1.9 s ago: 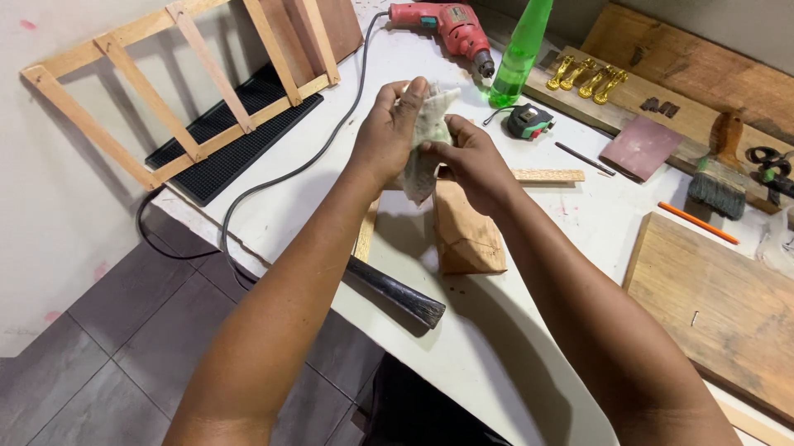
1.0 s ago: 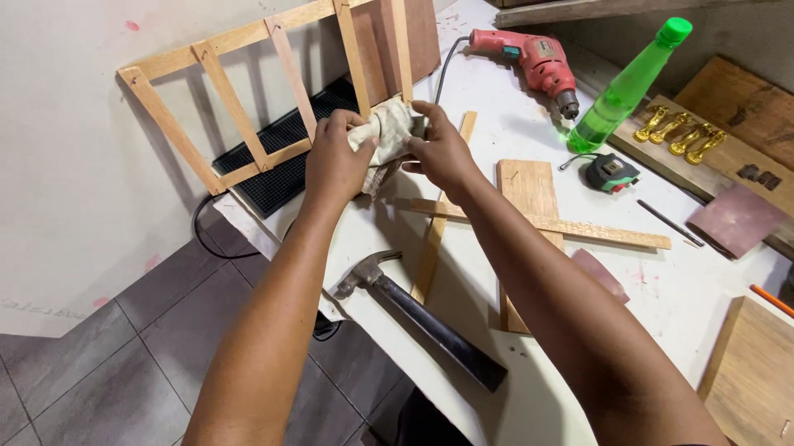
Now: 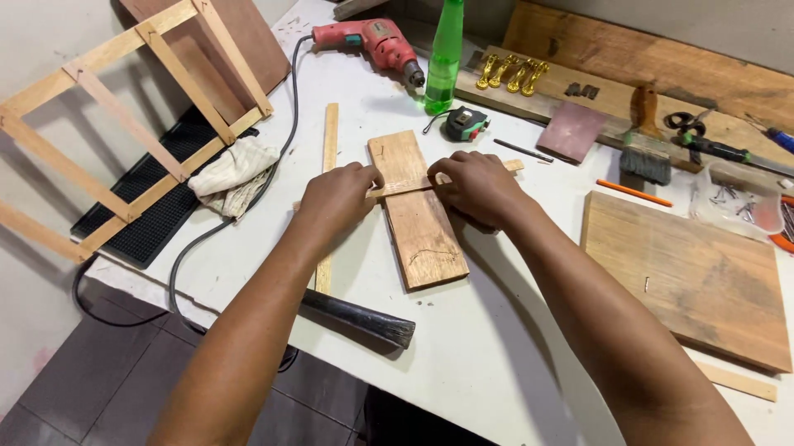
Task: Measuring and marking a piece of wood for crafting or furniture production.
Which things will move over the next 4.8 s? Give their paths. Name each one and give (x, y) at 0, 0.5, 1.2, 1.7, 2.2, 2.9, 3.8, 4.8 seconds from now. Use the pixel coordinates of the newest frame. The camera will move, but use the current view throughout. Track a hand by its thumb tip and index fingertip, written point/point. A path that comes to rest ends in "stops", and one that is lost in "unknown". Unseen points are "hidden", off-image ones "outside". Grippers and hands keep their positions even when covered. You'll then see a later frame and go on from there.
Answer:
long thin wooden strip: (409, 187) (463, 185) (678, 242) (713, 222) (714, 220) (737, 239) (731, 237) (714, 229)
left hand: (375, 201)/(375, 187) (411, 185)/(411, 178) (608, 235)/(610, 213) (640, 216)/(641, 198) (639, 207)/(640, 196) (659, 217)/(659, 207) (645, 216)/(641, 206) (635, 209)/(630, 204)
right hand: (441, 193)/(433, 175) (498, 184)/(491, 175) (711, 262)/(711, 244) (741, 241)/(741, 227) (743, 239)/(741, 228) (763, 257)/(760, 242) (758, 255)/(755, 242) (742, 246)/(739, 234)

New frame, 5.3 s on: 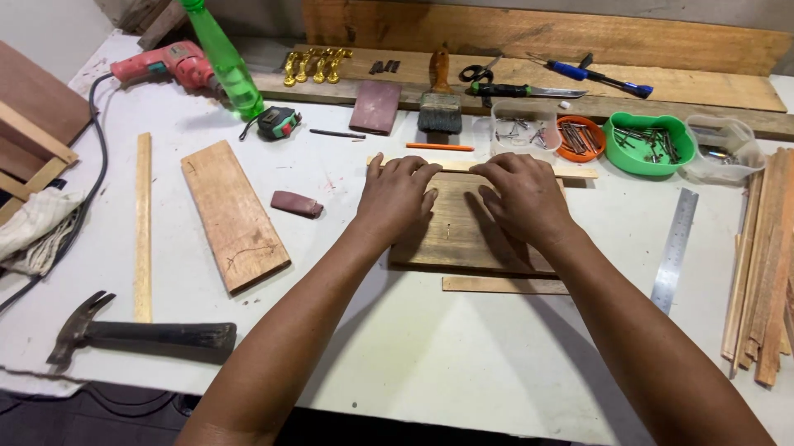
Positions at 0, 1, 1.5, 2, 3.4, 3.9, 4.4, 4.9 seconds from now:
long thin wooden strip: (469, 167) (469, 177) (469, 177) (488, 173) (462, 194) (452, 189) stops
black and green tape measure: (278, 123) (278, 123) (278, 123) (278, 123) (278, 123) (278, 123) (297, 127) (299, 122)
left hand: (433, 194)/(435, 167) (286, 238)/(284, 212) (399, 249)/(399, 226) (463, 190)/(466, 166) (441, 191)/(433, 166) (314, 182)/(305, 160) (290, 141)/(276, 99) (291, 137)/(281, 105)
right hand: (481, 190)/(476, 172) (305, 239)/(297, 219) (417, 252)/(414, 229) (518, 218)/(523, 196) (457, 207)/(464, 171) (331, 182)/(327, 152) (306, 131)/(299, 109) (303, 122)/(296, 106)

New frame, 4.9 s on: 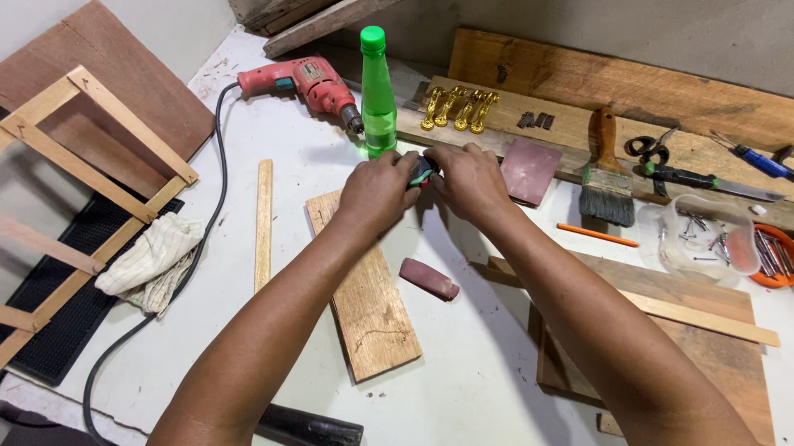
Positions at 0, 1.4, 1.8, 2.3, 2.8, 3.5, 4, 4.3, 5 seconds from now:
black and green tape measure: (421, 171) (643, 358) (659, 362) (643, 347) (614, 332) (596, 320) (598, 330) (605, 335) (619, 342)
left hand: (416, 194)/(412, 155) (674, 402)/(666, 348) (682, 400)/(681, 354) (684, 396)/(668, 344) (667, 384)/(641, 336) (640, 366)/(617, 326) (635, 373)/(626, 330) (651, 389)/(638, 329) (593, 237)/(583, 226)
right hand: (433, 179)/(427, 157) (670, 368)/(665, 335) (688, 375)/(682, 341) (710, 380)/(696, 348) (734, 377)/(713, 355) (726, 369)/(702, 350) (719, 372)/(713, 361) (718, 381)/(715, 366) (645, 245)/(641, 235)

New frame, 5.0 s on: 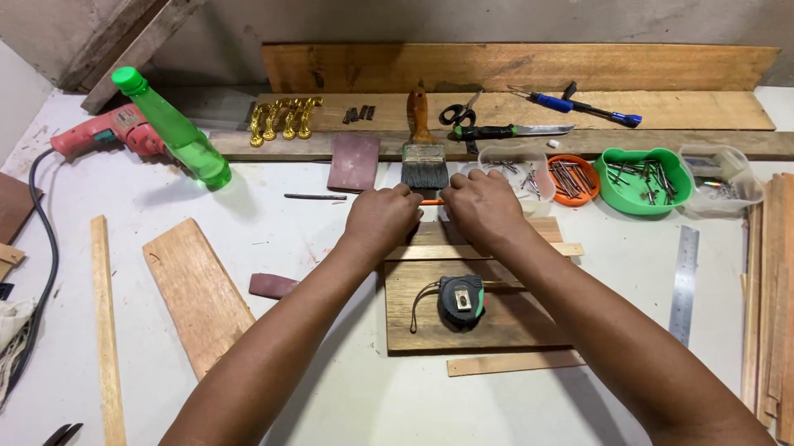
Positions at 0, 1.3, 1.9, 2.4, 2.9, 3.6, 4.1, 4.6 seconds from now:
long thin wooden strip: (447, 251) (447, 251) (482, 248) (474, 256) (367, 259) (358, 259) (353, 260) (350, 260)
black and green tape measure: (460, 301) (459, 288) (474, 253) (459, 254) (473, 251) (473, 251) (470, 251) (463, 251)
orange pencil: (431, 202) (521, 252) (548, 220) (542, 224) (539, 218) (513, 242) (506, 241) (503, 241)
left hand: (419, 215)/(411, 208) (467, 302)/(466, 275) (486, 268)/(473, 255) (470, 273)/(461, 259) (482, 265)/(471, 256) (478, 266)/(468, 256) (473, 261)/(459, 256) (468, 253)/(459, 248)
right hand: (458, 210)/(453, 202) (544, 275)/(541, 262) (559, 242)/(555, 239) (555, 246)/(555, 241) (557, 245)/(547, 241) (520, 254)/(528, 247) (515, 254)/(523, 247) (513, 258)/(523, 249)

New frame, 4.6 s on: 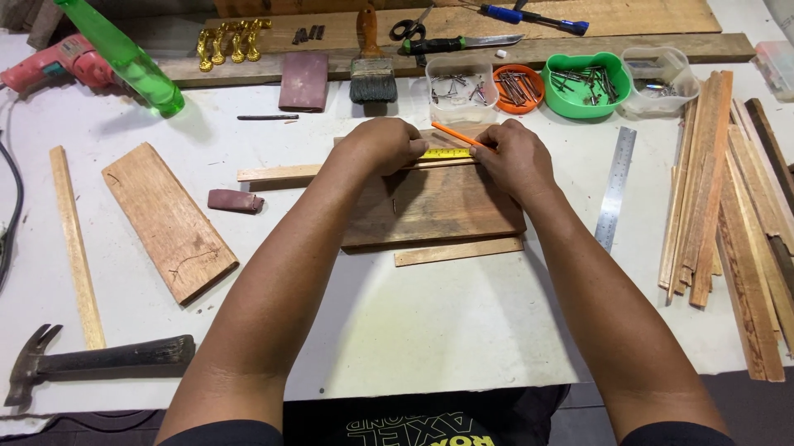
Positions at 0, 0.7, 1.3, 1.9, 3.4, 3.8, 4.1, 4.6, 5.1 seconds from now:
long thin wooden strip: (318, 171) (318, 171) (315, 172) (305, 177) (310, 172) (395, 168) (362, 176) stops
black and green tape measure: (426, 152) (422, 152) (423, 155) (400, 150) (398, 147) (396, 146) (362, 155) (330, 157) (333, 160)
orange pencil: (460, 136) (476, 103) (465, 125) (462, 135) (459, 147) (478, 131) (467, 122) (449, 131) (449, 137)
left hand: (425, 148)/(419, 147) (424, 148)/(420, 151) (426, 149)/(418, 151) (406, 175)/(401, 143) (400, 171)/(400, 141) (393, 170)/(399, 136) (368, 180)/(365, 147) (343, 186)/(337, 155) (345, 186)/(338, 156)
right hand: (471, 152)/(481, 145) (464, 130)/(468, 130) (444, 142)/(447, 140) (443, 149)/(443, 145) (438, 160)/(441, 158) (453, 141)/(454, 142) (443, 131)/(442, 129) (429, 140)/(431, 141) (430, 147)/(431, 146)

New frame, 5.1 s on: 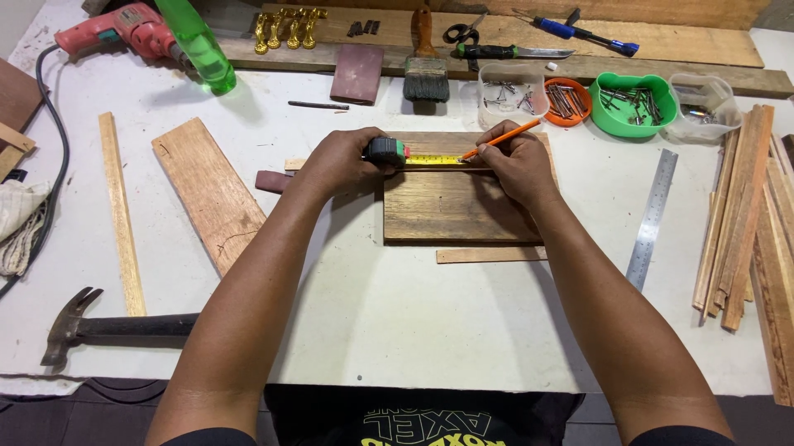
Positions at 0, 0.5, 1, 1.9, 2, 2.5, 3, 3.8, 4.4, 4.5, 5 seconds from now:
long thin wooden strip: (416, 167) (407, 172) (407, 173) (394, 174) (395, 172) (426, 173) (484, 174) (468, 177) stops
black and green tape measure: (386, 151) (385, 156) (387, 156) (366, 146) (359, 145) (388, 147) (442, 142) (405, 154) (408, 159) stops
orange pencil: (501, 139) (446, 157) (438, 167) (444, 161) (433, 168) (464, 169) (520, 172) (515, 134) (515, 143) (515, 143) (496, 155)
left hand: (395, 178)/(390, 148) (394, 181)/(388, 151) (392, 180)/(389, 151) (376, 171)/(371, 145) (369, 168)/(365, 142) (395, 171)/(391, 141) (446, 168)/(445, 134) (408, 181)/(410, 147) stops
right hand: (481, 147)/(482, 147) (425, 167)/(426, 164) (419, 174)/(421, 168) (427, 156)/(426, 152) (420, 170)/(420, 161) (451, 180)/(451, 164) (505, 184)/(511, 166) (493, 138)/(486, 138) (493, 146)/(487, 146) (494, 146)/(487, 145) (473, 159)/(468, 154)

